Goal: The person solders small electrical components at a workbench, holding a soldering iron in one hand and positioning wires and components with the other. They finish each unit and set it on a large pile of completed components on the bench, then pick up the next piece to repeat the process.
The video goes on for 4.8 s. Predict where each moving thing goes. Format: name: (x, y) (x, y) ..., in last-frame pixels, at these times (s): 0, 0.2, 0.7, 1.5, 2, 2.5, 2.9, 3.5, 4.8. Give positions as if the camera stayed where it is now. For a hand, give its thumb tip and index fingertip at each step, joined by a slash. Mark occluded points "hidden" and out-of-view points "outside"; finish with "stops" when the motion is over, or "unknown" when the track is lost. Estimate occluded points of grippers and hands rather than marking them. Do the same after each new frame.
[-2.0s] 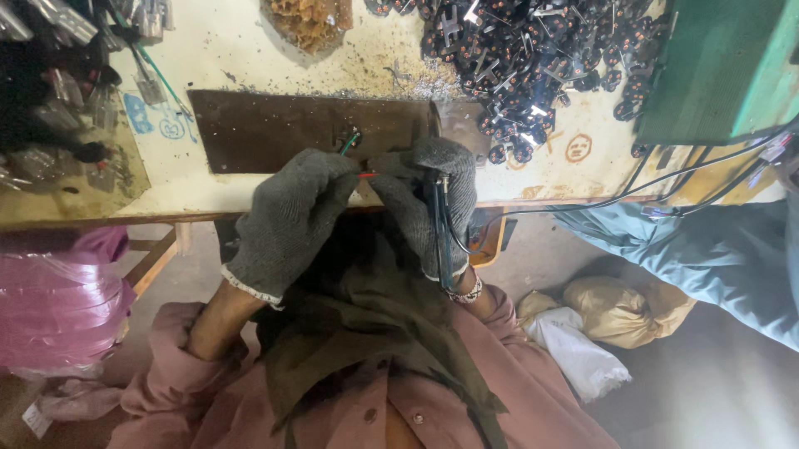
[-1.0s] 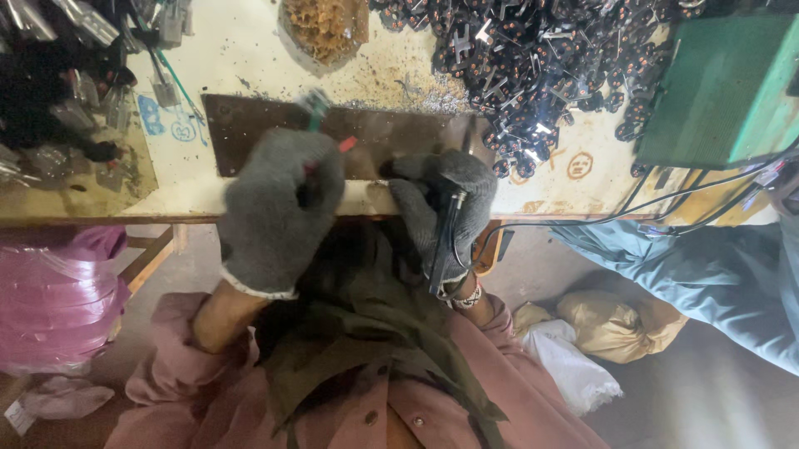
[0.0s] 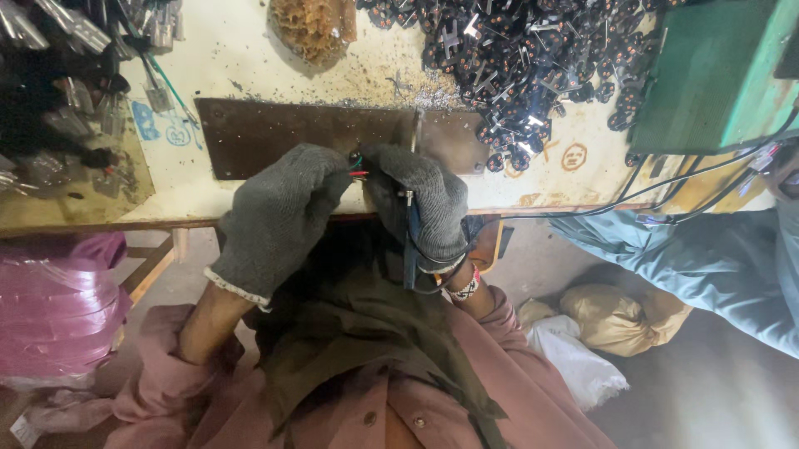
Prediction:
soldering iron with blue handle: (411, 206) (409, 203) (414, 198) (429, 234) (423, 237) (426, 225) (421, 230) (419, 230) (443, 162)
black cable with red and green wires and round connector: (356, 170) (361, 178) (360, 161) (361, 158) (358, 158) (361, 158) (361, 158) (362, 158) (328, 151)
left hand: (340, 179)/(341, 166) (350, 195)/(350, 180) (349, 172)/(344, 164) (354, 167)/(344, 163) (358, 174)/(348, 168) (356, 166)/(348, 162) (358, 172)/(349, 165) (357, 175)/(347, 165) (314, 156)/(311, 164)
right hand: (371, 176)/(379, 155) (362, 186)/(381, 157) (360, 180)/(370, 149) (400, 216)/(401, 194) (398, 214)/(392, 191) (400, 211)/(402, 190) (397, 197)/(398, 203) (386, 207)/(394, 194) (411, 105)/(434, 93)

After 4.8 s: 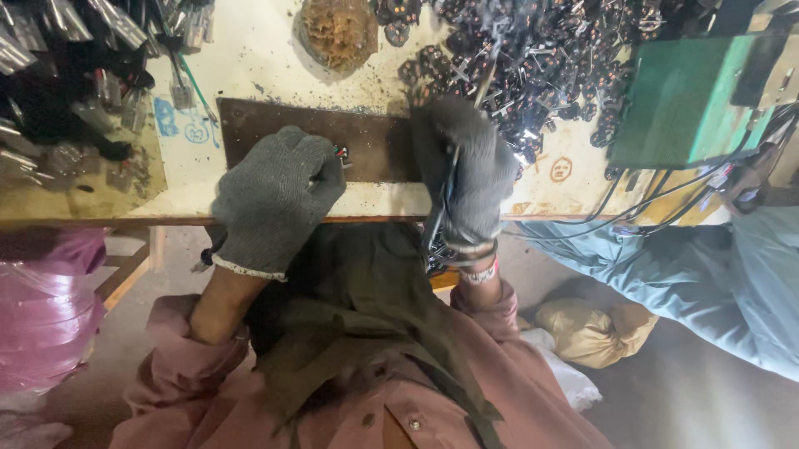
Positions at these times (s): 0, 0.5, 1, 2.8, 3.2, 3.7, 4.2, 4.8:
soldering iron with blue handle: (449, 168) (390, 209) (447, 210) (445, 195) (438, 220) (434, 215) (436, 241) (432, 219)
small round black connector with metal tab: hidden (399, 141) (414, 122) (397, 146) stops
left hand: (326, 159)/(324, 167) (328, 156)/(325, 165) (328, 161)/(327, 164) (210, 24)/outside (336, 244)/(341, 200) (352, 209)/(352, 187) (353, 213)/(354, 191) (350, 210)/(353, 197)
right hand: (420, 115)/(445, 105) (399, 185)/(388, 162) (400, 181)/(424, 152) (417, 164)/(430, 150) (390, 204)/(382, 193) (378, 216)/(377, 192) (382, 217)/(392, 196) (375, 217)/(381, 195)

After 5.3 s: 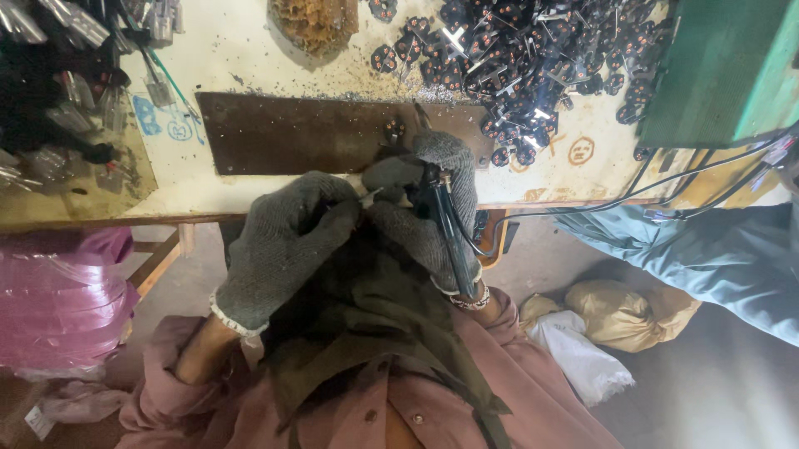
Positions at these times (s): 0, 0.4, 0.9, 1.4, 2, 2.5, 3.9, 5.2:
soldering iron with blue handle: (442, 202) (444, 201) (424, 184) (410, 188) (426, 224) (424, 220) (487, 200) (442, 204)
black cable with red and green wires: (367, 197) (371, 188) (274, 61) (352, 152) (360, 149) (362, 147) (362, 145) (356, 172)
small round black connector with metal tab: (393, 130) (393, 130) (391, 141) (362, 136) (362, 136) (362, 136) (362, 135) (352, 135)
left hand: (349, 208)/(350, 196) (355, 206)/(360, 194) (303, 48)/(285, 59) (339, 165)/(331, 157) (354, 163)/(338, 164) (363, 164)/(352, 158) (353, 154)/(348, 156) (349, 191)/(349, 179)
right hand: (369, 208)/(378, 176) (380, 193)/(384, 179) (386, 151)/(402, 129) (368, 182)/(390, 143) (396, 205)/(403, 187) (393, 201)/(404, 187) (463, 195)/(464, 139) (376, 183)/(388, 163)

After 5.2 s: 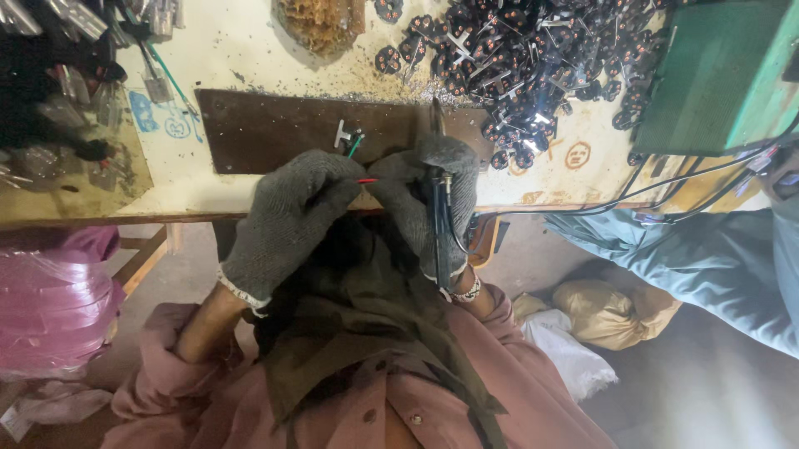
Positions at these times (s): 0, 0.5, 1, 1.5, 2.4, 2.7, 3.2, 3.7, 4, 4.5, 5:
soldering iron with blue handle: (441, 206) (472, 188) (413, 195) (419, 196) (444, 216) (431, 221) (424, 226) (431, 221) (417, 229) (416, 222) (455, 165)
black cable with red and green wires: (356, 172) (276, 32) (360, 182) (364, 160) (366, 151) stops
small round black connector with metal tab: (353, 136) (358, 143) (363, 150) (367, 151) (369, 145) stops
left hand: (349, 192)/(349, 179) (269, 56)/(259, 75) (356, 198)/(353, 185) (354, 172)/(351, 159) (352, 148)/(347, 156) (357, 156)/(345, 158) (364, 160)/(354, 158) (361, 155)/(353, 158) (367, 162)/(355, 158) (364, 156)/(352, 157) (361, 152)/(354, 155)
right hand: (375, 184)/(388, 164) (411, 178)/(435, 143) (364, 178)/(385, 151) (369, 179)/(389, 149) (412, 206)/(413, 178) (403, 208)/(407, 189) (390, 209)/(399, 191) (400, 202)/(403, 184) (390, 212)/(394, 195) (397, 208)/(406, 199) (421, 122)/(431, 90)

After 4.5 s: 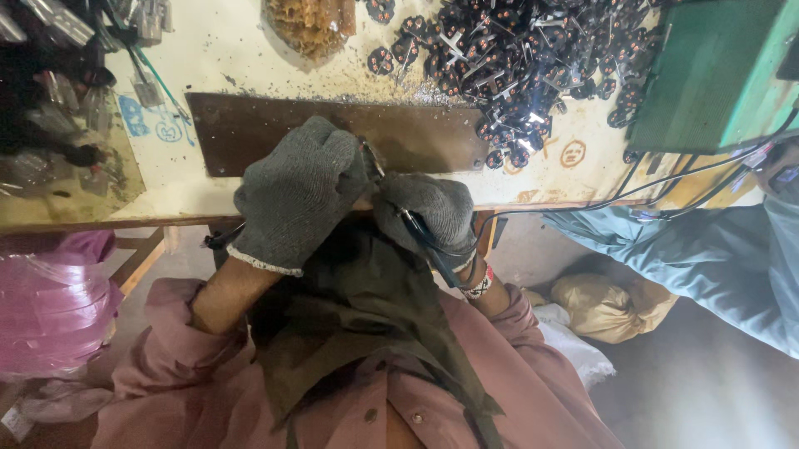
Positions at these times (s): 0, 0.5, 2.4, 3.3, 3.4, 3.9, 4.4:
soldering iron with blue handle: (412, 222) (449, 165) (462, 214) (517, 209) (442, 222) (465, 202) (426, 206)
black cable with red and green wires: hidden hidden hidden (383, 215) (366, 207) (357, 184) (355, 194)
left hand: (359, 157)/(346, 158) (355, 153)/(348, 156) (583, 28)/outside (293, 278)/(299, 229) (319, 254)/(323, 214) (339, 202)/(341, 187) (339, 213)/(337, 193)
right hand: (392, 208)/(402, 199) (415, 123)/(424, 90) (439, 144)/(456, 126) (475, 175)/(491, 162) (421, 179)/(439, 165) (419, 177)/(406, 182) (370, 206)/(406, 159)

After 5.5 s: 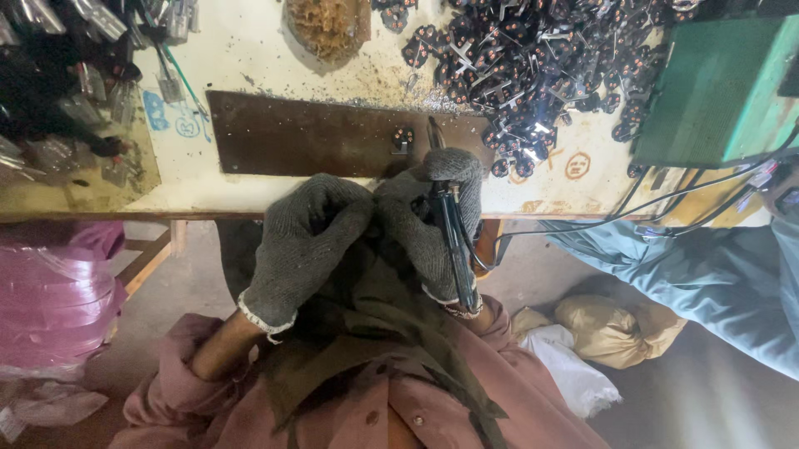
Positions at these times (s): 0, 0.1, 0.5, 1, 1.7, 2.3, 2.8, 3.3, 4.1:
soldering iron with blue handle: (449, 218) (451, 212) (433, 196) (416, 195) (427, 234) (432, 224) (436, 225) (431, 223) (438, 211)
black cable with red and green wires: (373, 197) (377, 194) (273, 63) (340, 163) (372, 155) (375, 154) (375, 154) (374, 153) (352, 163)
small round black connector with metal tab: (402, 138) (402, 138) (400, 141) (371, 145) (371, 147) (375, 149) (376, 151) (375, 149) (362, 157)
left hand: (358, 209)/(360, 203) (364, 202)/(364, 197) (302, 55)/(289, 56) (358, 165)/(349, 159) (365, 165)/(352, 162) (370, 158)/(353, 165) (369, 164)/(354, 167) (367, 163)/(353, 167) (361, 169)/(344, 169)
right hand: (388, 206)/(408, 179) (392, 201)/(424, 173) (394, 164)/(422, 145) (383, 186)/(403, 155) (396, 214)/(407, 195) (405, 214)/(408, 194) (415, 200)/(415, 183) (410, 208)/(413, 186) (408, 193)/(414, 181)

